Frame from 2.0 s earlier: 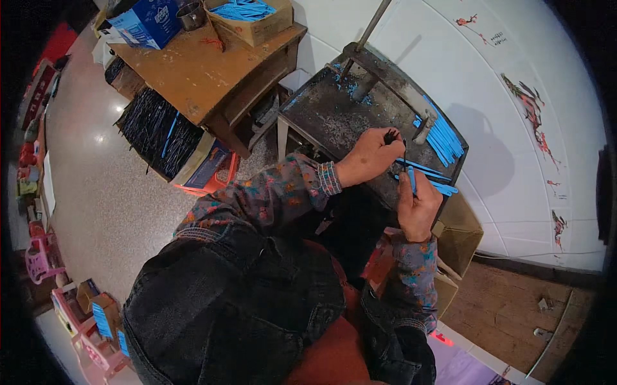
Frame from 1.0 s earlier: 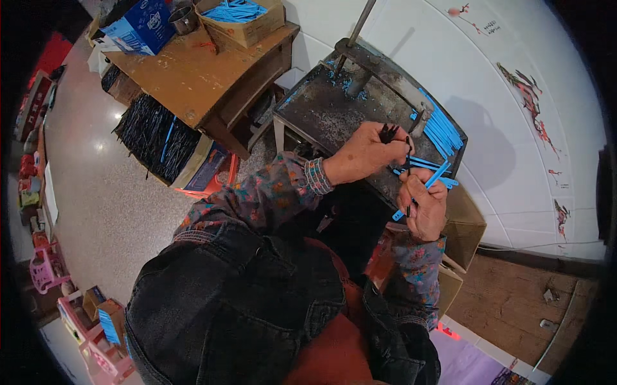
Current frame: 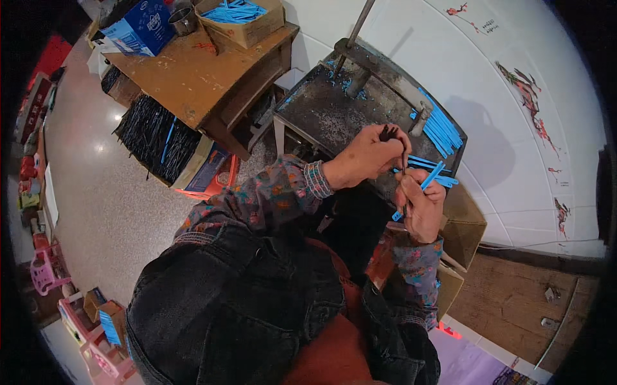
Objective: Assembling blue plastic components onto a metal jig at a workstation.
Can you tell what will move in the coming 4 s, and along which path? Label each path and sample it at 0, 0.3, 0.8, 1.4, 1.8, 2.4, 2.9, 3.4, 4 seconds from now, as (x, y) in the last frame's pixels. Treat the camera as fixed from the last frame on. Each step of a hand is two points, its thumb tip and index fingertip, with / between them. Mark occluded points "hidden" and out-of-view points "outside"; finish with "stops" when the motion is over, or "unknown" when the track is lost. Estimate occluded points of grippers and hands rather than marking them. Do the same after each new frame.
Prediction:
small bundle of black plastic strips: (388, 134) (385, 133) (380, 134) (380, 132) (381, 131) (385, 132) (367, 132) stops
blue plastic strip: (422, 187) (421, 185) (424, 186) (425, 188) (425, 189) (426, 186) (422, 190) (397, 194) (412, 195)

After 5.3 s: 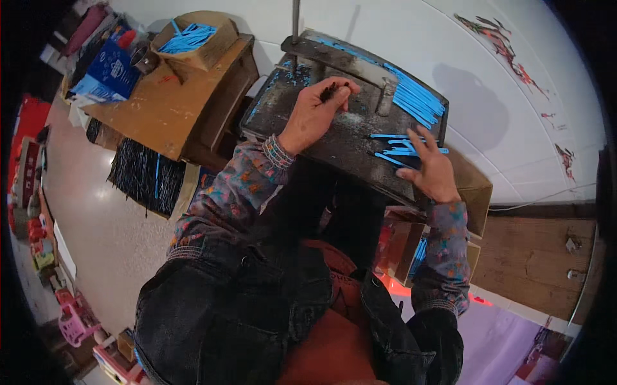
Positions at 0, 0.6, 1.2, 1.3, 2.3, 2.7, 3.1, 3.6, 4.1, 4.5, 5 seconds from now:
small bundle of black plastic strips: (329, 93) (321, 123) (160, 54) (159, 49) (351, 92) (353, 97) (359, 96) (359, 89) (355, 91) (356, 95) (362, 91)
blue plastic strip: hidden (361, 122) (192, 18) hidden hidden hidden hidden hidden hidden hidden hidden
blue plastic strip: hidden hidden hidden hidden (395, 104) (382, 100) (410, 152) hidden hidden hidden hidden
blue plastic strip: hidden hidden hidden hidden hidden hidden (397, 109) (378, 91) (395, 113) (397, 139) (397, 139)
blue plastic strip: hidden hidden hidden hidden hidden hidden hidden hidden hidden (401, 108) (380, 94)
left hand: (348, 93)/(358, 89) (336, 119)/(343, 122) (149, 43)/(153, 37) (144, 37)/(148, 32) (369, 97)/(374, 99) (366, 98)/(370, 101) (369, 103)/(373, 106) (370, 98)/(372, 99) (365, 98)/(369, 97) (370, 100)/(376, 100) (371, 99)/(374, 100)
right hand: (405, 168)/(412, 136) (365, 141)/(367, 144) (396, 142)/(391, 138) (412, 140)/(409, 138) (392, 115)/(390, 118) (400, 114)/(398, 113) (398, 123)/(401, 119) (393, 117)/(392, 111) (404, 122)/(403, 121) (403, 110)/(402, 103) (393, 117)/(390, 116)

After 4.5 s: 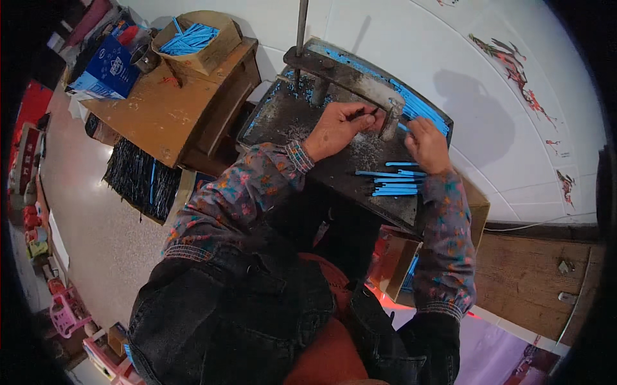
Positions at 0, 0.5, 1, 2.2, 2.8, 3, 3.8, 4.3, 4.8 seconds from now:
blue plastic strip: (404, 127) (384, 114) (409, 148) hidden hidden hidden hidden hidden hidden
blue plastic strip: hidden hidden hidden (400, 121) (395, 176) (395, 176) (395, 176) hidden hidden
left hand: (374, 121)/(379, 121) (374, 120)/(377, 120) (370, 117)/(375, 117) (374, 120)/(378, 121) (373, 122)/(379, 123) (369, 121)/(375, 118) (367, 121)/(373, 115) (162, 169)/(152, 166) (159, 178)/(146, 184)
right hand: (406, 130)/(405, 122) (395, 139)/(393, 137) (418, 154)/(417, 155) (396, 139)/(395, 136) (404, 145)/(402, 138) (405, 137)/(404, 130) (404, 138)/(402, 140) (388, 189)/(386, 170) (388, 194)/(386, 180)

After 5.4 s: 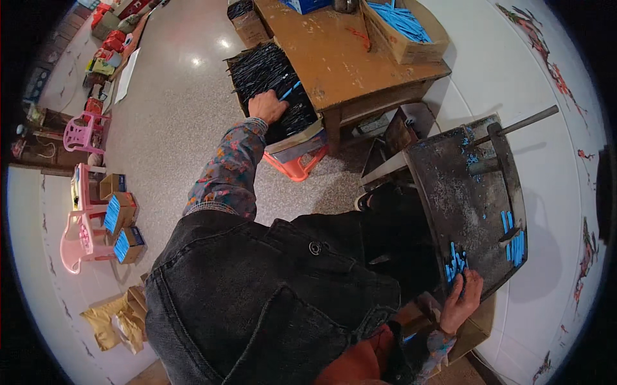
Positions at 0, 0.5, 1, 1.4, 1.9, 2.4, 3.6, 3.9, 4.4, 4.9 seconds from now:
large bundle of black plastic strips: (277, 93) (276, 93) (270, 89) (251, 80) (249, 56) (456, 139) (451, 179) (451, 184) (457, 183) (460, 193)
blue plastic strip: (288, 92) (288, 92) (282, 85) (262, 73) (243, 49) (483, 155) (472, 179) (463, 193) (456, 194) (508, 301)
left hand: (284, 104)/(271, 104) (284, 102)/(270, 104) (278, 96)/(262, 95) (261, 87)/(251, 94) (256, 57)/(252, 74) (448, 146)/(434, 155) (437, 170)/(425, 154) (436, 181)/(444, 164) (440, 188)/(452, 168) (452, 201)/(470, 180)
right hand: (460, 279)/(466, 270) (461, 278)/(465, 271) (461, 277)/(464, 270) (461, 275)/(464, 268) (464, 278)/(469, 271) (471, 269)/(503, 247) (468, 225)/(471, 219) (471, 220)/(474, 215) (460, 209)/(465, 202) (518, 311)/(521, 307)

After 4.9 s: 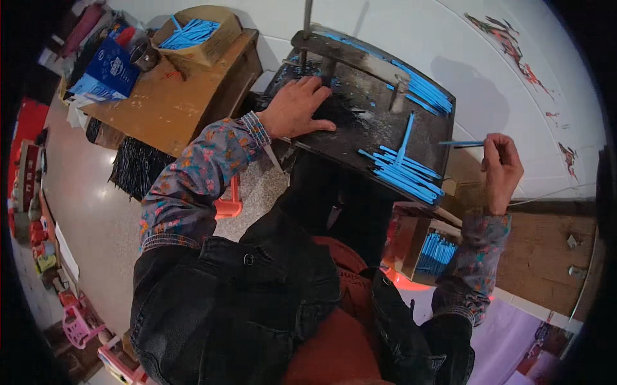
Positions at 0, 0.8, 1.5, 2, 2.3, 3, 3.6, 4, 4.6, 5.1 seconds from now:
large bundle of black plastic strips: (328, 111) (327, 111) (325, 111) (323, 110) (326, 114) (320, 109) (255, 67) (311, 69) (358, 91) (368, 92)
blue plastic strip: (467, 144) (416, 111) hidden hidden hidden hidden hidden hidden hidden hidden
blue plastic strip: hidden hidden hidden hidden hidden hidden hidden hidden (410, 104) (407, 128)
left hand: (331, 122)/(329, 93) (318, 129)/(324, 84) (316, 130)/(321, 86) (320, 135)/(318, 86) (317, 133)/(318, 92) (313, 115)/(311, 102) (278, 60)/(281, 62) (336, 65)/(339, 64) (374, 99)/(377, 97) (379, 99)/(386, 96)
right hand: (481, 144)/(482, 138) (420, 128)/(424, 115) (409, 136)/(405, 119) (355, 117)/(339, 94) (355, 133)/(346, 111) (382, 131)/(375, 109) (310, 121)/(305, 95) (352, 115)/(350, 97) (418, 117)/(415, 106) (413, 151)/(413, 145)

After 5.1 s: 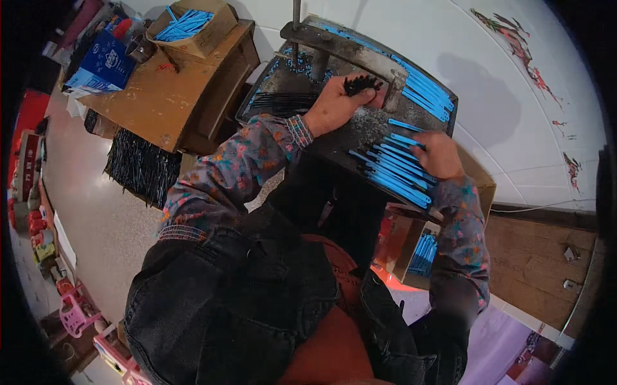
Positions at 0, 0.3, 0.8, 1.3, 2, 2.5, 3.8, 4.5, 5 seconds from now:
blue plastic strip: (406, 126) (406, 126) (406, 126) (401, 124) (385, 88) (403, 125) (403, 125) hidden hidden
blue plastic strip: hidden (409, 105) (388, 89) (406, 143) hidden hidden hidden hidden hidden
blue plastic strip: hidden hidden hidden hidden hidden hidden hidden (418, 104) (406, 99)
right hand: (409, 150)/(409, 143) (414, 120)/(413, 121) (405, 106)/(403, 107) (411, 127)/(411, 122) (404, 108)/(405, 106) (415, 106)/(414, 97) (407, 108)/(408, 112) (418, 121)/(417, 119) (405, 110)/(406, 104)

